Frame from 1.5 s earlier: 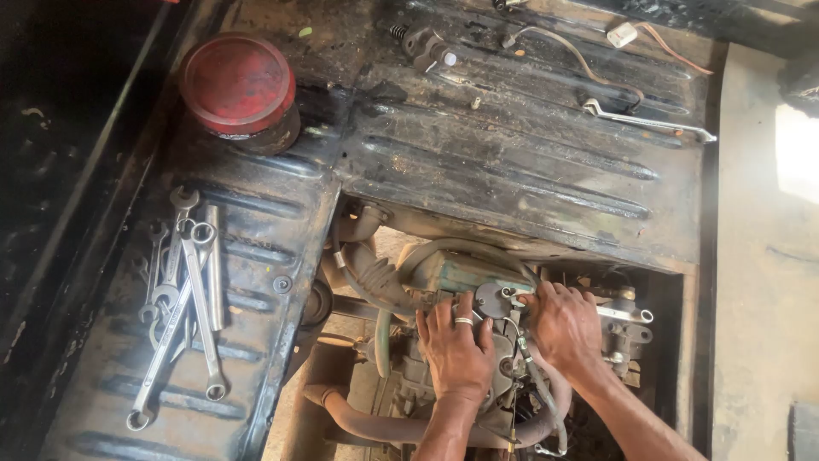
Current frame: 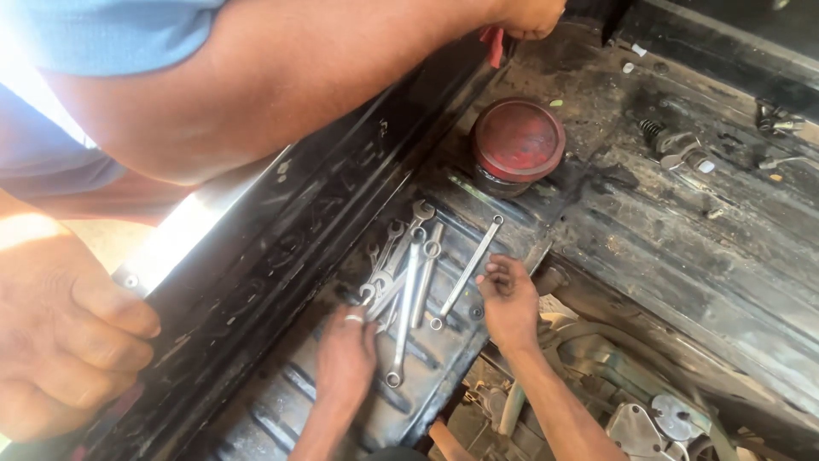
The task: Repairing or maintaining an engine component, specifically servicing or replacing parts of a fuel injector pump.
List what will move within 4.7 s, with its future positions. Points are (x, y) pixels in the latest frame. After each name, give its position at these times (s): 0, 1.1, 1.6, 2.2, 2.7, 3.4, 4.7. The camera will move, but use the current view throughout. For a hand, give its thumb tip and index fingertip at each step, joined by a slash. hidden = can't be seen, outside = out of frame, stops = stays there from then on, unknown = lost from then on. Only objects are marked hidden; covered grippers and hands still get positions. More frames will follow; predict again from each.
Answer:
large ring spanner: (371, 315) (325, 325) (325, 325) (325, 325) (318, 341) (326, 332) (326, 332)
medium ring spanner: (406, 307) (373, 316) (341, 322) (332, 342) (308, 375) (313, 371) hidden
left hand: (371, 324)/(362, 315) (378, 333)/(360, 332) (337, 352)/(332, 342) (336, 337)/(329, 320) (315, 340)/(306, 330) (322, 384)/(303, 348) (357, 353)/(342, 335)
right hand: (480, 280)/(490, 261) (447, 291)/(466, 267) (461, 289)/(476, 267) (462, 290)/(476, 271) (461, 290)/(472, 273) (471, 302)/(474, 277) (503, 397)/(502, 385)

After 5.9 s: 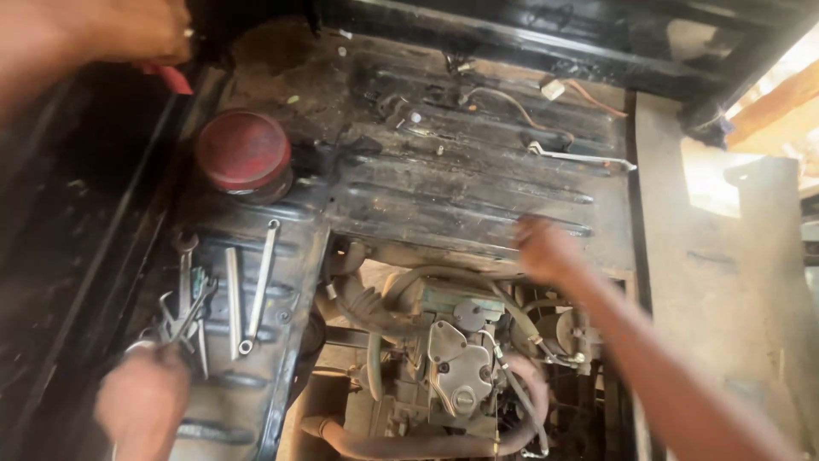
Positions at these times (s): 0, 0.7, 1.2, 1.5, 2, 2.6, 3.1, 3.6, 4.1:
long offset ring spanner: (582, 158) (576, 174) (571, 269) (558, 313) (541, 300) (534, 304) (537, 303) (533, 302) (529, 304)
double open-ended spanner: (187, 320) (204, 315) stops
left hand: (173, 348)/(157, 354) (375, 282)/(368, 275) (421, 301)/(410, 287) (429, 314)/(404, 284) (430, 312)/(424, 318) stops
right hand: (528, 247)/(524, 231) (576, 194)/(576, 191) (573, 278)/(566, 284) (533, 328)/(518, 303) (514, 324)/(496, 323) (508, 336)/(490, 325) (515, 327)/(488, 323) (525, 324)/(491, 321) (499, 325)/(499, 328)

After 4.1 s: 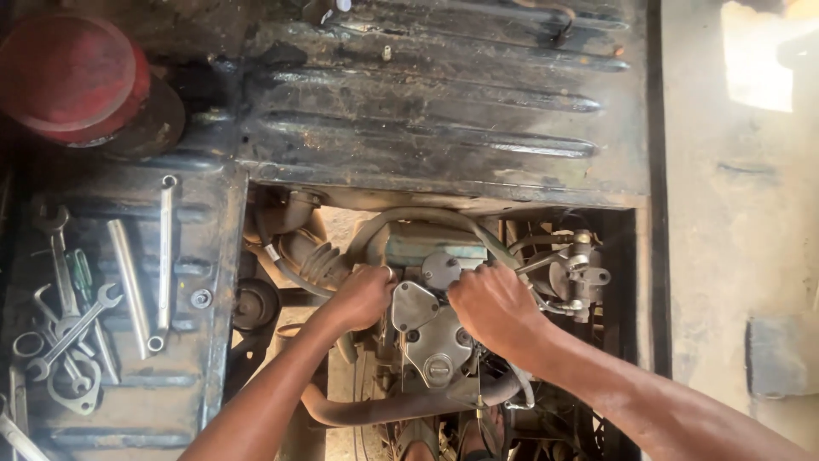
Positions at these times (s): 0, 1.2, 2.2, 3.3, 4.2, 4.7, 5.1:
left hand: (397, 282)/(391, 290) (395, 286)/(388, 291) (395, 286)/(383, 274) (402, 286)/(376, 268) (402, 289)/(374, 278) stops
right hand: (478, 295)/(479, 297) (477, 299)/(476, 297) (486, 292)/(490, 289) (479, 298)/(504, 301) (480, 307)/(490, 309) (502, 285)/(513, 296) (495, 289)/(514, 293)

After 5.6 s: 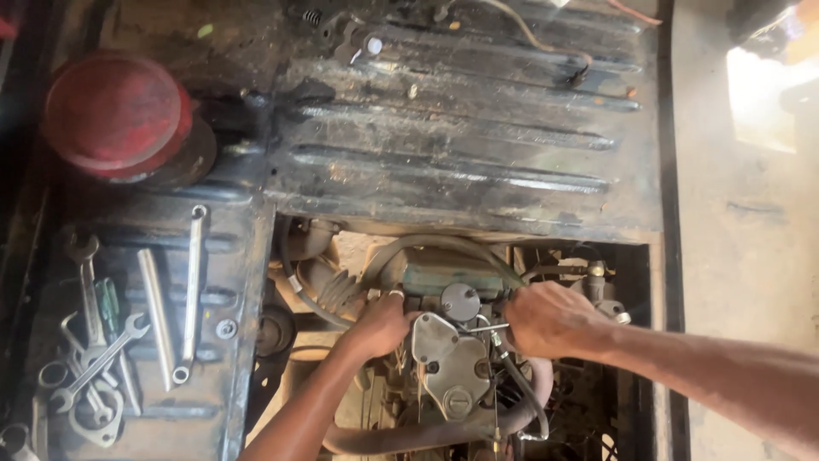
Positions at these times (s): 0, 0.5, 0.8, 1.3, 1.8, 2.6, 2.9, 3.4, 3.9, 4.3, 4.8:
right hand: (527, 324)/(537, 327) (521, 323)/(543, 333) (536, 322)/(548, 333) (510, 323)/(519, 317) (500, 323)/(507, 327) (507, 328)/(528, 323) (504, 333)/(532, 334) (549, 334)/(551, 328) (544, 328)/(552, 329) stops

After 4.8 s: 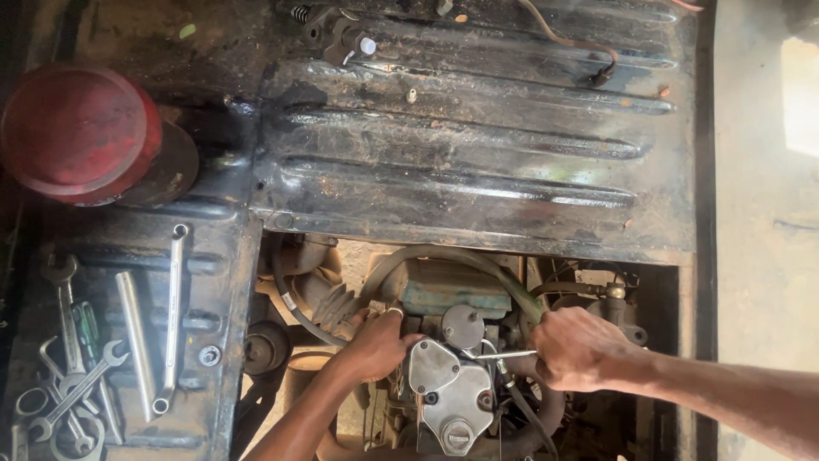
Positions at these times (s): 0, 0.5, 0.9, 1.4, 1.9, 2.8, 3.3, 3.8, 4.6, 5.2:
long offset ring spanner: (553, 351) (548, 349) (548, 353) (546, 346) (556, 335) (543, 357) (544, 353) (540, 358) (556, 350) (552, 348)
right hand: (558, 359)/(570, 364) (508, 368)/(505, 354) (510, 362)/(528, 364) (510, 365)/(508, 356) (522, 356)/(510, 349) (506, 369)/(508, 372) (552, 374)/(551, 352) (544, 372)/(535, 347) (556, 357)/(554, 345) (556, 351)/(557, 351)

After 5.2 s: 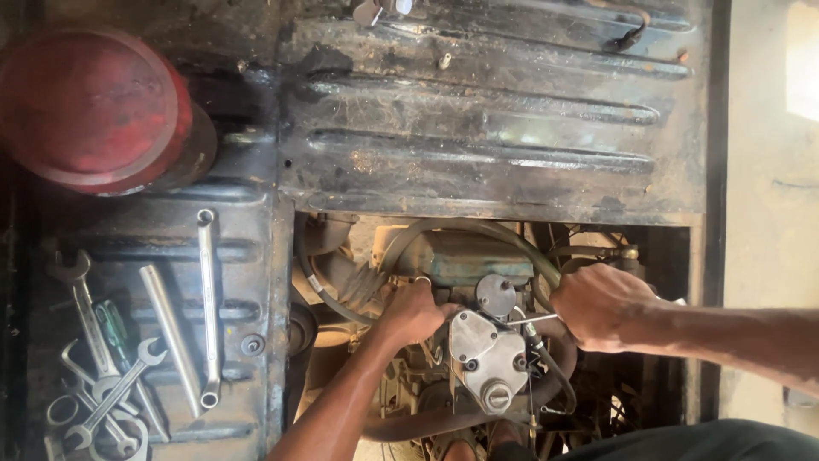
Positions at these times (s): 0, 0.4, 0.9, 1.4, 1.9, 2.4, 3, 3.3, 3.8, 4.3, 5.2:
long offset ring spanner: (586, 311) (586, 311) (573, 322) (520, 322) (524, 319) (575, 333) (564, 322) (568, 325) (567, 321) (573, 317) (574, 316)
left hand: (462, 308)/(424, 297) (460, 306)/(422, 299) (452, 316)/(411, 301) (429, 319)/(424, 321) (435, 318)/(425, 322) (427, 321)/(411, 318) (434, 324)/(418, 318) (435, 322)/(407, 305) (443, 321)/(404, 291) (456, 316)/(404, 275) (461, 319)/(423, 290)
right hand: (590, 314)/(590, 314) (588, 312)/(591, 313) (546, 344)/(546, 332) (505, 324)/(516, 335) (504, 320)/(513, 326) (536, 338)/(547, 339) (521, 340)/(533, 340) (526, 341)/(536, 341) (546, 341)/(557, 324) (590, 329)/(585, 321) (589, 325)/(583, 315)

